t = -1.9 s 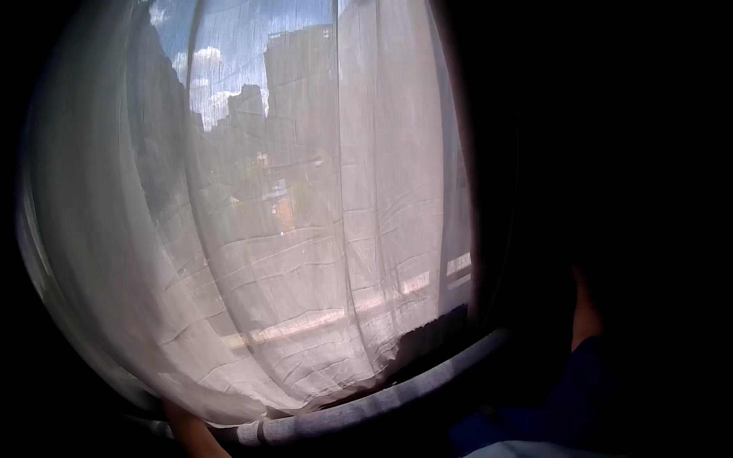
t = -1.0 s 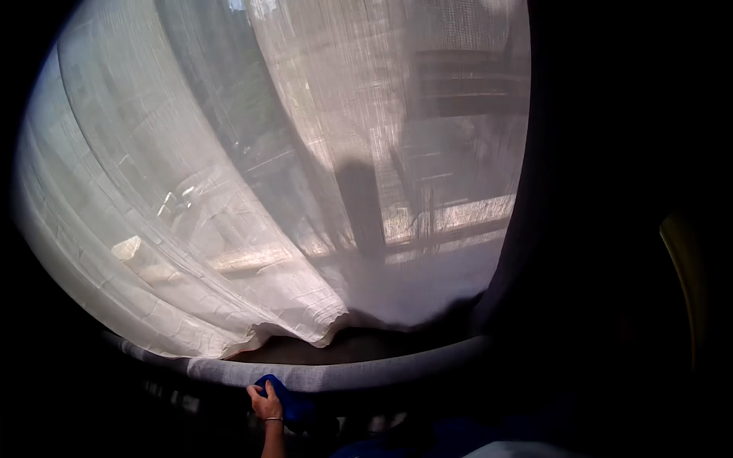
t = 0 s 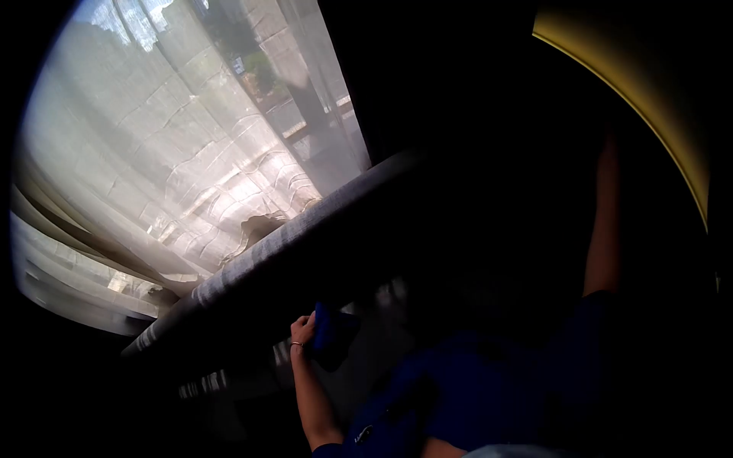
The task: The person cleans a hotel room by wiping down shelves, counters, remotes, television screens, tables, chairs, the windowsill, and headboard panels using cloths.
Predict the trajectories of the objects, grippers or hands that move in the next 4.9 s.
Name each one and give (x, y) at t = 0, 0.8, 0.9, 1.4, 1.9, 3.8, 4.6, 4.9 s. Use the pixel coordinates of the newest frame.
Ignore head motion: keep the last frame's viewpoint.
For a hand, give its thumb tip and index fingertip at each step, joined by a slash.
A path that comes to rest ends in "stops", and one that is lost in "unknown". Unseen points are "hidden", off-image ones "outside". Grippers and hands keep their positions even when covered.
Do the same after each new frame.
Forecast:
blue cloth: (332, 334) (387, 398) (403, 394) (562, 369) (622, 333) (625, 311) stops
purple cloth: hidden (549, 368) (572, 384) (635, 368) (631, 332) (576, 394) (574, 378) (556, 398)
white nightstand drawer with black handle: hidden (577, 383) (577, 383) (577, 383) (577, 383) (577, 383) (577, 386) (564, 395)
left hand: (315, 319)/(319, 328) (389, 408)/(387, 409) (403, 405)/(402, 407) (571, 349)/(562, 352) (631, 314)/(620, 322) (627, 316)/(630, 307) stops
right hand: (609, 102)/(603, 92) (570, 362)/(567, 368) (590, 368)/(583, 374) (645, 369)/(639, 374) (625, 334)/(628, 331) (579, 400)/(580, 400) (579, 377)/(574, 378) (561, 396)/(556, 398)

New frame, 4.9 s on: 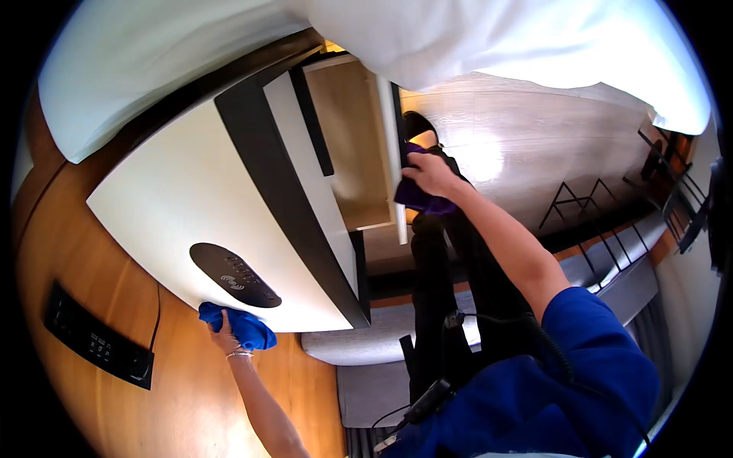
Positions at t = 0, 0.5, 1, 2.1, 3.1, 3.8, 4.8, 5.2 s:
blue cloth: (240, 326) (244, 323) (239, 321) hidden hidden (439, 422) (393, 446) (393, 443)
purple cloth: (421, 187) (429, 186) (406, 271) hidden hidden outside outside outside
white nightstand drawer with black handle: (387, 149) (400, 141) hidden hidden hidden hidden hidden hidden
right hand: (401, 168)/(412, 165) (404, 166)/(411, 162) (405, 250)/(405, 257) unknown

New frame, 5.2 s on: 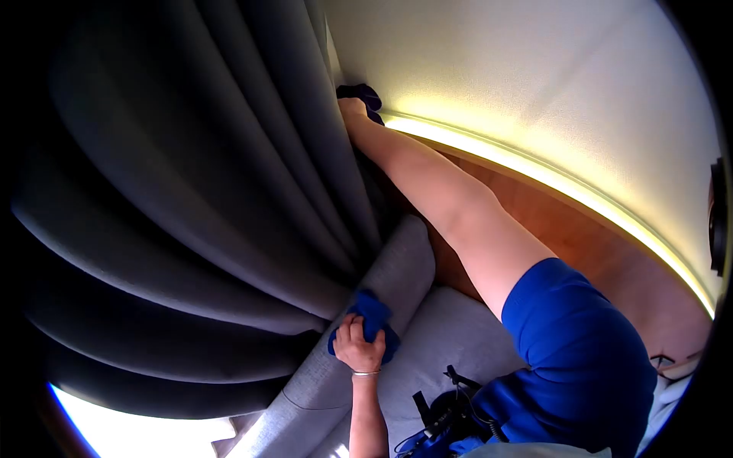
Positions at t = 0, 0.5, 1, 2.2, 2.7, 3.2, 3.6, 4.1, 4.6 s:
blue cloth: (369, 324) (406, 324) (500, 135) (544, 331) (543, 389) (642, 349) (696, 313) stops
purple cloth: (362, 101) (502, 285) (580, 426) (613, 345) (651, 279) hidden hidden hidden (663, 357)
left hand: (377, 327)/(363, 315) (416, 288)/(410, 273) (518, 144)/(499, 120) (543, 352)/(531, 342) (540, 396)/(531, 387) (648, 346)/(646, 327) unknown
right hand: (332, 120)/(337, 117) (525, 289)/(521, 282) (589, 398)/(588, 394) (607, 331)/(605, 327) (665, 290)/(657, 284) unknown

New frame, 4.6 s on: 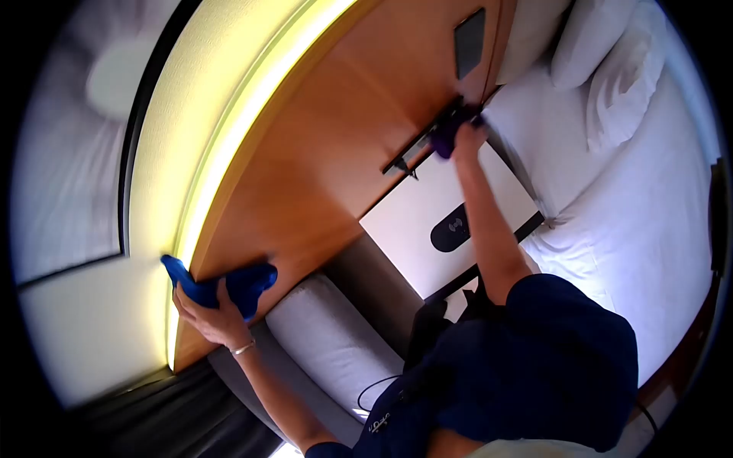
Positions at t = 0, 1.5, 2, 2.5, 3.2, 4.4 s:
blue cloth: (227, 286) (351, 341) (345, 238) (341, 239) (343, 261) (357, 210)
purple cloth: (455, 129) (480, 391) (505, 343) (472, 385) (484, 392) (496, 390)
left hand: (219, 267)/(175, 269) (350, 323)/(341, 295) (298, 226)/(315, 221) (301, 228)/(313, 221) (313, 235)/(322, 230) (324, 219)/(325, 218)
right hand: (469, 99)/(474, 91) (484, 400)/(495, 388) (504, 354)/(508, 346) (474, 385)/(471, 379) (496, 384)/(494, 379) (497, 397)/(501, 388)

